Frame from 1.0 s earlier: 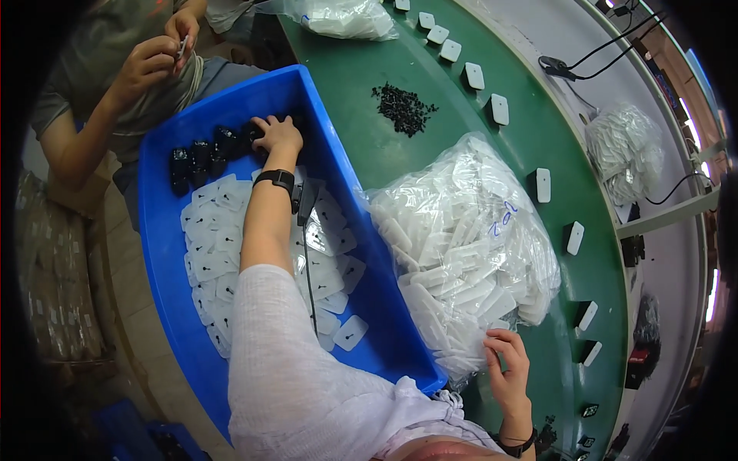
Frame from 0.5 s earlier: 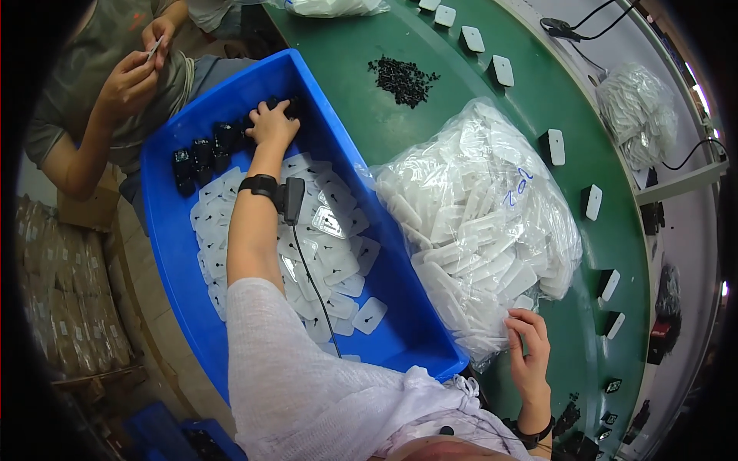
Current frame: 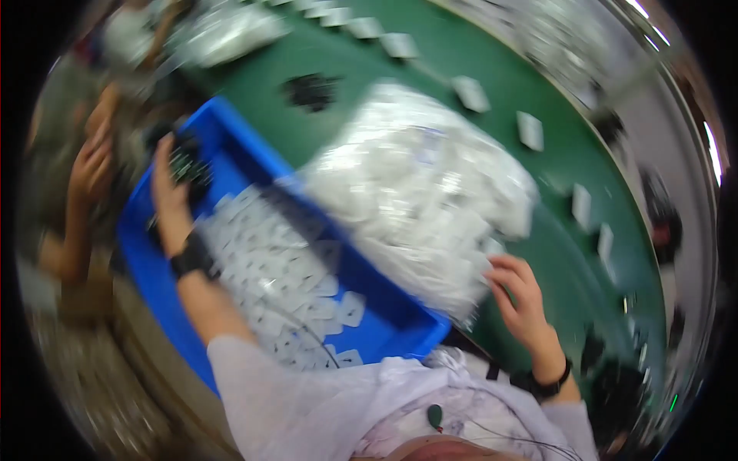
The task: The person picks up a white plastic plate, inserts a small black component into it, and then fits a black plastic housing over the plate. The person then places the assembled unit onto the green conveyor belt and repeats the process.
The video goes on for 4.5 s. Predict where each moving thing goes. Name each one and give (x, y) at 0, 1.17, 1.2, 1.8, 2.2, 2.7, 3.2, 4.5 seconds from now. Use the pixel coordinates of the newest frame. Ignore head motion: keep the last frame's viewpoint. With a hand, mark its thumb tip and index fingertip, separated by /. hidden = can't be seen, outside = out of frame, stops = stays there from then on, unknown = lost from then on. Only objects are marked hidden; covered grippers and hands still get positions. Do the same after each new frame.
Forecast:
bunch of black plastic housings: (184, 164) (621, 330) (618, 333) (619, 341) stops
left hand: (191, 174)/(170, 136) (615, 342)/(622, 327) (613, 344)/(621, 329) (627, 351)/(631, 329) (641, 334)/(644, 319) (573, 301)/(581, 295) (545, 309)/(554, 303) (463, 231)/(475, 198)
right hand: (495, 284)/(491, 274) (596, 361)/(607, 356) (596, 363)/(607, 359) (597, 375)/(609, 371) (598, 362)/(610, 356) (604, 342)/(613, 336) (571, 314)/(576, 311) (575, 304)/(576, 301)

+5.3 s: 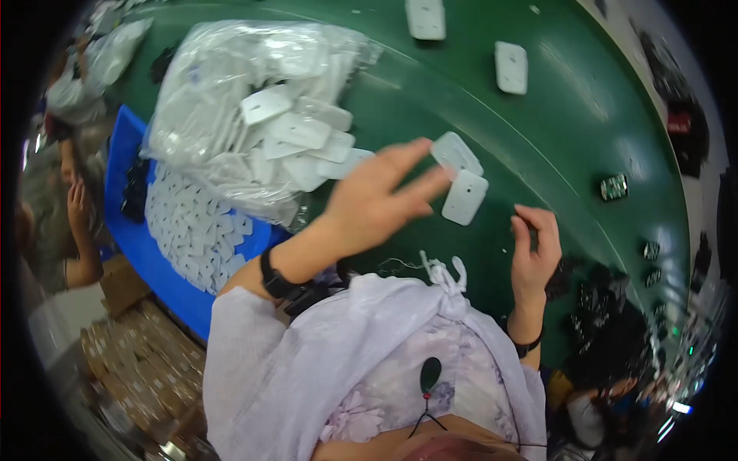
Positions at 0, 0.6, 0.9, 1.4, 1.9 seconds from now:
white plastic plate: (465, 197) (459, 205) (490, 220) (480, 231) (509, 207)
white plastic plate: (457, 157) (431, 178) stops
left hand: (415, 199)/(445, 167) (447, 211)/(472, 180) (466, 214)/(487, 214) (478, 222)/(486, 208) (491, 205)/(503, 188)

